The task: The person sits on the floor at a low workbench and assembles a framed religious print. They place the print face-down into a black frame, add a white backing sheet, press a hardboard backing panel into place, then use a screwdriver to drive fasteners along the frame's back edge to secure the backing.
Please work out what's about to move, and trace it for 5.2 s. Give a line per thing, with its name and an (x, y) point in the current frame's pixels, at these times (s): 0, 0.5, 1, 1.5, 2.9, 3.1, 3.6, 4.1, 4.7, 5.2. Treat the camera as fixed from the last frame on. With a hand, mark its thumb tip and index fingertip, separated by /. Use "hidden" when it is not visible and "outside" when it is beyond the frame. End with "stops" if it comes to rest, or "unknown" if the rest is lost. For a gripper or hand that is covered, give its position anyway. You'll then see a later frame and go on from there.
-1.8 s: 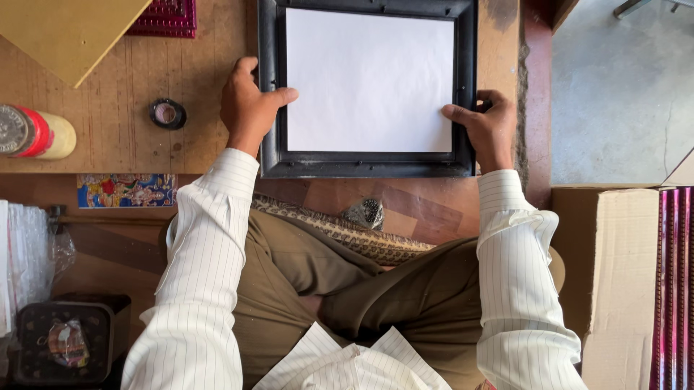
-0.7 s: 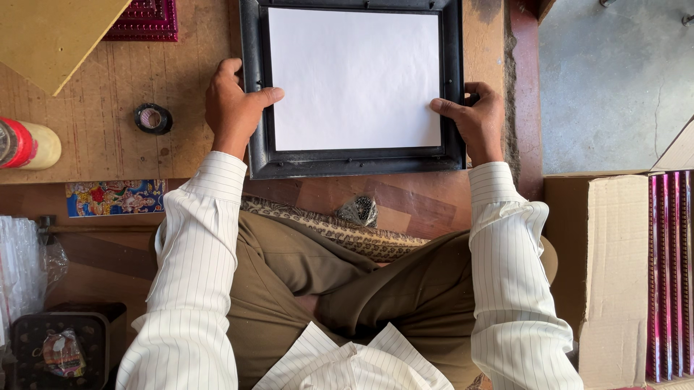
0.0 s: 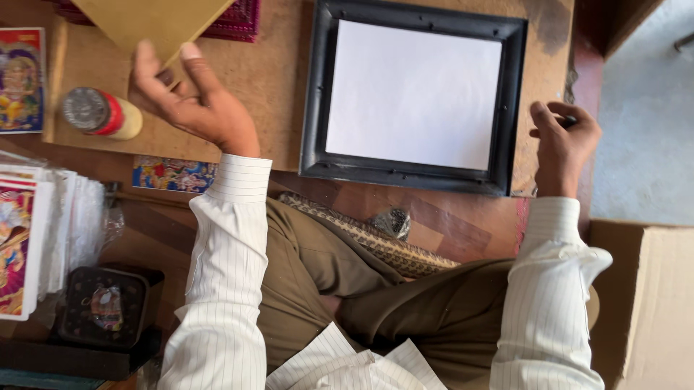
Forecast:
tan hardboard backing panel: (157, 13) outside (389, 7) (456, 60) (438, 82) (439, 81) (439, 83) (433, 83) (422, 87) (416, 89)
black-handled screwdriver: (566, 121) (580, 123) (564, 154) (559, 205) (532, 208) (530, 209) (532, 209) (531, 210) (541, 176) (526, 173)
left hand: (190, 55)/(149, 48) (137, 35)/(145, 26) (252, 95)/(248, 81) (298, 96)/(289, 81) (319, 90)/(314, 76) (316, 90)/(313, 75) (316, 91)/(313, 76) (320, 97)/(311, 78) (324, 106)/(309, 77) (323, 106)/(310, 79)
right hand: (536, 103)/(547, 103) (559, 93)/(560, 99) (672, 110)/(564, 95) (590, 155)/(578, 129) (550, 164)/(547, 140) (549, 163)/(546, 139) (550, 163)/(546, 139) (543, 167)/(538, 145) (517, 166)/(531, 154) (505, 171)/(519, 160)

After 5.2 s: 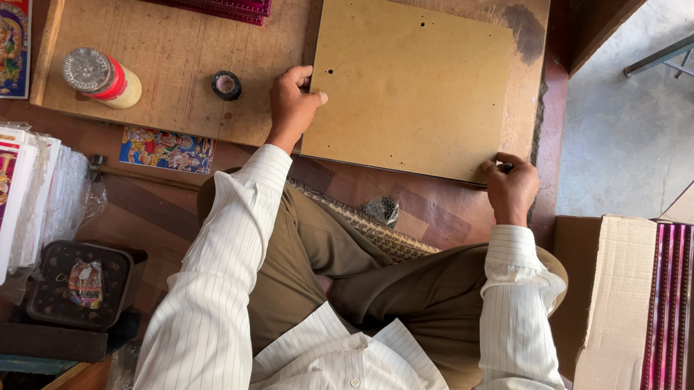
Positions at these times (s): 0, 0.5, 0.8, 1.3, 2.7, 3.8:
magenta and gold picture frame with black back and deity print: (420, 128) (426, 76) (427, 57) hidden outside (494, 345)
tan hardboard backing panel: (408, 87) (405, 87) (405, 89) (451, 50) hidden hidden
black-handled screwdriver: (503, 168) (515, 131) (505, 125) (570, 139) hidden hidden
left hand: (322, 95)/(310, 69) (323, 83)/(312, 68) (326, 85)/(312, 83) (318, 71)/(305, 56) (276, 238)/(270, 246) (277, 255)/(270, 264)
right hand: (485, 165)/(497, 156) (492, 118)/(496, 126) (480, 119)/(494, 124) (533, 138)/(547, 122) (623, 301)/(650, 309) (619, 298)/(636, 303)

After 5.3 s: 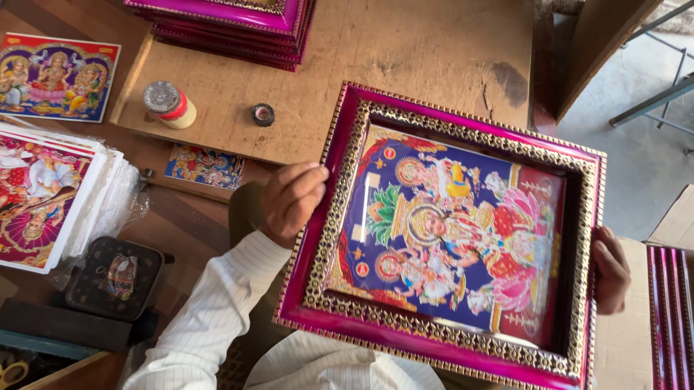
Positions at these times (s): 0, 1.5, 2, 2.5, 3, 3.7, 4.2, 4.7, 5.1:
magenta and gold picture frame with black back and deity print: (447, 233) (443, 276) (396, 295) (414, 293) (444, 284) (470, 162) (471, 167) (451, 277) (435, 300)
left hand: (327, 184)/(319, 189) (261, 295)/(248, 277) unknown

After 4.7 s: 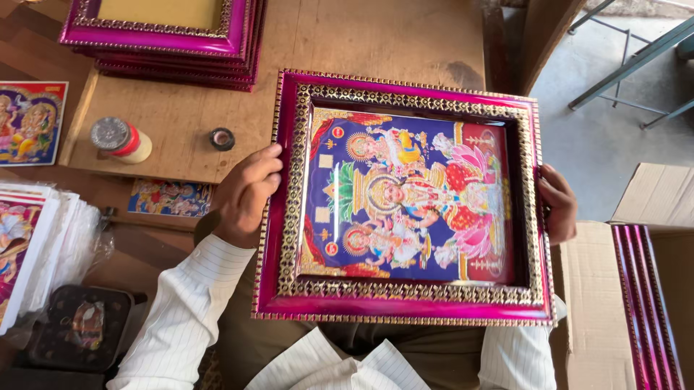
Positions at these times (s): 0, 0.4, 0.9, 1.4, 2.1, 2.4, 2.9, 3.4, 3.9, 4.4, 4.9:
magenta and gold picture frame with black back and deity print: (407, 197) (394, 217) (394, 217) (390, 113) (366, 129) (370, 139) (375, 151) (381, 157) (359, 114) stops
tan hardboard backing panel: hidden hidden hidden (390, 113) (366, 129) (369, 138) (375, 151) (381, 157) (358, 113) (360, 121) (360, 121)
black-handled screwdriver: hidden hidden hidden (499, 162) (457, 148) (427, 231) (405, 250) (405, 248) (430, 140) (418, 186) (406, 235)
left hand: (278, 170)/(272, 179) (256, 200)/(251, 207) (266, 195)/(263, 205) (286, 136)/(278, 126) (299, 131)/(290, 128) (301, 146)/(294, 145) (305, 165)/(294, 155) (331, 106)/(325, 101) (288, 123)/(281, 123) (307, 141)/(296, 125) (340, 177)/(342, 171)
right hand: (530, 192)/(546, 182) (527, 205)/(541, 204) (528, 212)/(539, 210) (472, 161)/(482, 156) (439, 139)/(453, 134) (436, 181)/(436, 186) (407, 205)/(410, 210) (398, 208)/(404, 210) (414, 145)/(419, 138) (420, 146)/(432, 135) (364, 227)/(364, 227)

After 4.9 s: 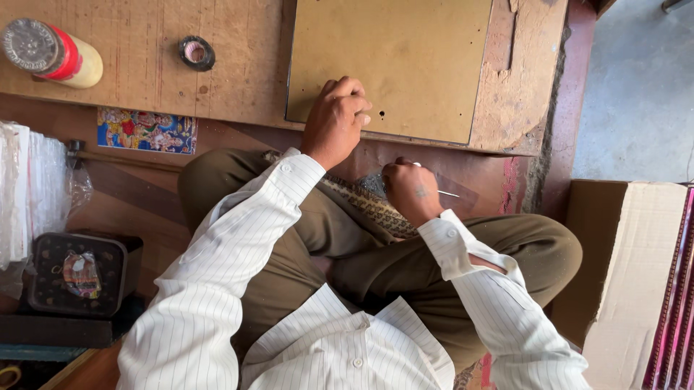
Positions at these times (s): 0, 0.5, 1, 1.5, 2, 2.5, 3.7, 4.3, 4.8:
black-handled screwdriver: (439, 192) (433, 195) (439, 193) (437, 187) (434, 177) (436, 186) (432, 175) (453, 102) (452, 101)
small dark screw: hidden hidden hidden hidden (408, 155) hidden hidden (401, 104) (398, 102)
left hand: (364, 118)/(366, 110) (365, 123)/(368, 103) (381, 123)/(385, 96) (389, 121)/(387, 113) (397, 154)/(404, 154) (395, 104)/(397, 105) stops
right hand: (388, 179)/(388, 178) (389, 188)/(389, 186) (381, 187)/(391, 190) (401, 163)/(397, 156) (412, 161)/(417, 157) (459, 142)/(453, 140) (467, 147)/(455, 147) (460, 78)/(484, 52) (440, 93)/(504, 59)

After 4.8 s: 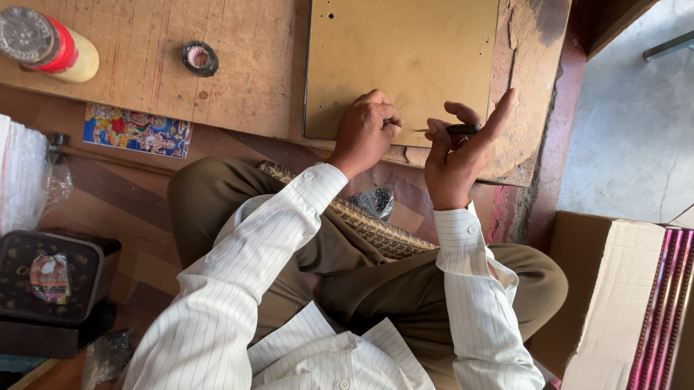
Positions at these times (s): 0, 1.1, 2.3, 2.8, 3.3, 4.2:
black-handled screwdriver: (450, 130) (423, 130) (428, 116) (424, 111) (428, 116) (427, 118)
left hand: (395, 127)/(395, 126) (394, 123)/(396, 127) (392, 122)/(394, 127) (417, 126)/(413, 120) (411, 128)/(411, 122) (415, 131)/(411, 125)
right hand: (439, 121)/(503, 95) (426, 131)/(448, 98) (424, 108)/(440, 91) (425, 111)/(439, 90) (424, 114)/(438, 102) (429, 113)/(435, 88)

